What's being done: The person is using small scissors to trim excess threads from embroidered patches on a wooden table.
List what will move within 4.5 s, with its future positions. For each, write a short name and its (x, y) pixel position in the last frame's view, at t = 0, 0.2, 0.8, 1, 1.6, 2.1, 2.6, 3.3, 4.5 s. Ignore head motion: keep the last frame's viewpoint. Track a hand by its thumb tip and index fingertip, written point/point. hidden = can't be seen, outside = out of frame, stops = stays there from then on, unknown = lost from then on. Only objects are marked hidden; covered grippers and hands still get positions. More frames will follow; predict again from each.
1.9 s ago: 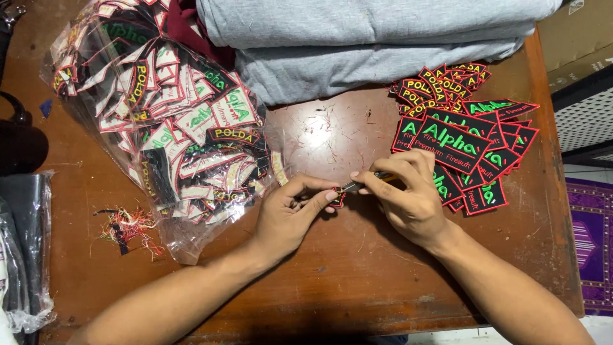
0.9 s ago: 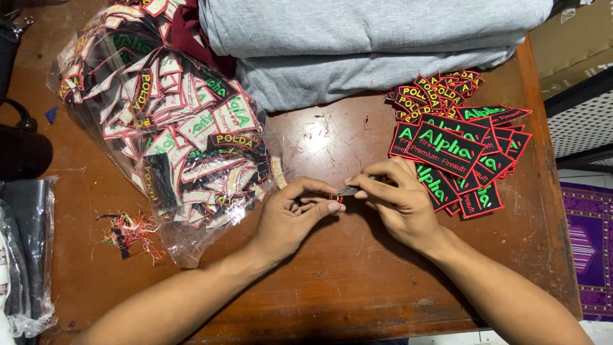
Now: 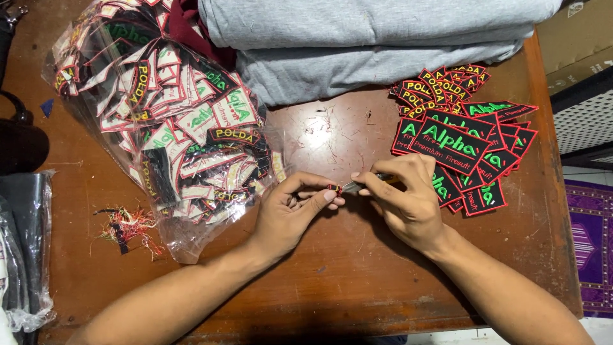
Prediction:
small yellow-handled thread snips: (366, 182) (366, 183) (365, 183) (364, 183) (364, 184) (365, 185) (378, 186) (384, 204) (390, 204)
curved black POLDA patch with red border: (335, 191) (335, 191) (336, 193) (336, 193) (337, 194) (337, 194) (338, 194) (345, 208) (343, 194)
left hand: (332, 194)/(333, 182) (332, 194)/(333, 182) (335, 197)/(335, 187) (335, 198)/(334, 189) (335, 199)/(336, 191) (338, 199)/(339, 188) (337, 198)/(339, 188) (344, 205)/(344, 200) (336, 201)/(332, 182)
right hand: (363, 192)/(357, 179) (362, 191)/(357, 179) (362, 190)/(357, 179) (362, 191)/(355, 181) (361, 192)/(354, 182) (361, 192)/(354, 183) (385, 179)/(362, 170) (346, 209)/(342, 191) (350, 198)/(345, 182)

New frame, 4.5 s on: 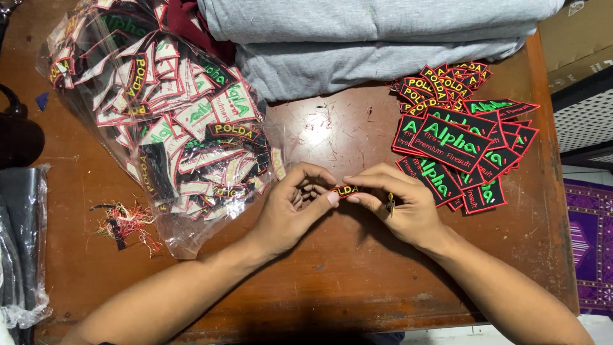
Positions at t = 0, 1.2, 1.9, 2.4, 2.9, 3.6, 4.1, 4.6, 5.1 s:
small yellow-handled thread snips: (391, 201) (366, 178) (364, 179) (363, 184) (363, 185) (373, 174) (364, 179) (364, 181) (371, 173)
left hand: (336, 197)/(332, 178) (326, 185)/(327, 172) stops
right hand: (350, 195)/(346, 179) (357, 188)/(352, 171) (360, 185)/(351, 177) (358, 190)/(350, 181) (359, 190)/(351, 182) (366, 180)/(362, 168) (361, 188)/(351, 176) (361, 186)/(349, 176) (365, 183)/(357, 168)

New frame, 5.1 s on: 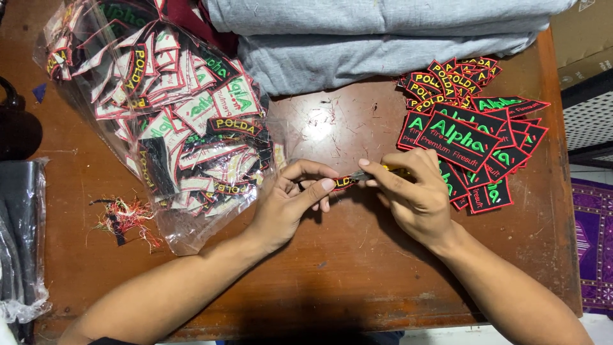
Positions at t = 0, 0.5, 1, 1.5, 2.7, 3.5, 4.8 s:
small yellow-handled thread snips: (376, 172) (376, 174) (386, 168) (385, 181) (377, 171) stops
left hand: (331, 185)/(334, 173) (332, 185)/(335, 175) (334, 187)/(343, 177) (341, 195)/(343, 177) (321, 176)/(327, 165) (326, 180)/(332, 168) (329, 181)/(336, 168)
right hand: (371, 182)/(363, 167) (370, 184)/(361, 169) (366, 180)/(365, 171) (362, 186)/(363, 189) (365, 183)/(360, 165) (363, 181)/(358, 165) (364, 186)/(354, 169)

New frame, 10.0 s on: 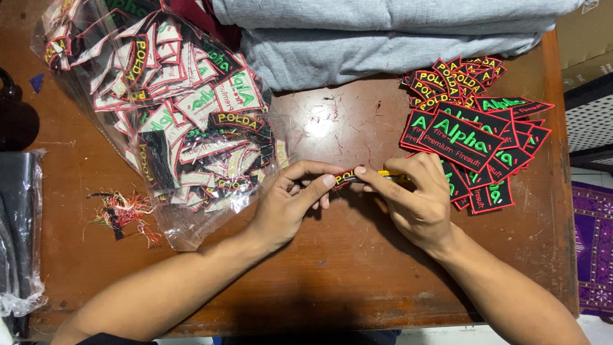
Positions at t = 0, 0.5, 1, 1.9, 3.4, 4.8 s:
small yellow-handled thread snips: (376, 175) (380, 174) (396, 167) (382, 193) (375, 170) (372, 183)
curved black POLDA patch with red border: (350, 175) (349, 174) (352, 174) (343, 205) (340, 171) (338, 178)
left hand: (332, 179)/(340, 166) (331, 178)/(338, 165) (332, 178)/(339, 165) (347, 195)/(351, 194) (335, 180)/(340, 173) (334, 183)/(341, 180)
right hand: (366, 185)/(358, 170) (370, 185)/(362, 171) (379, 170)/(369, 163) (360, 191)/(360, 198) (364, 179)/(359, 163) (372, 193)/(352, 180)

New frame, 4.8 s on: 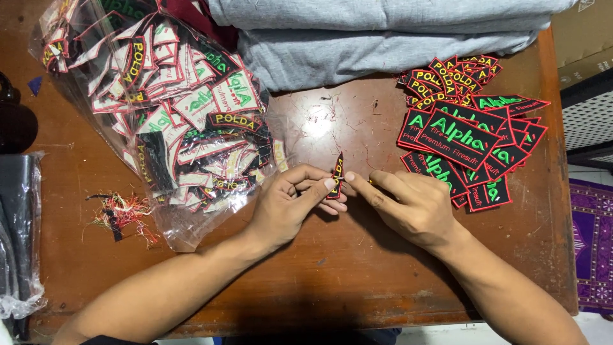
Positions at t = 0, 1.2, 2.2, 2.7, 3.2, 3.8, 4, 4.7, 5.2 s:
right hand: (370, 191)/(350, 178) (369, 181)/(352, 174) (367, 188)/(346, 177) (368, 186)/(347, 173) (365, 187)/(349, 173) (356, 194)/(345, 180) (355, 194)/(346, 182) (362, 191)/(345, 179) (366, 191)/(345, 178)

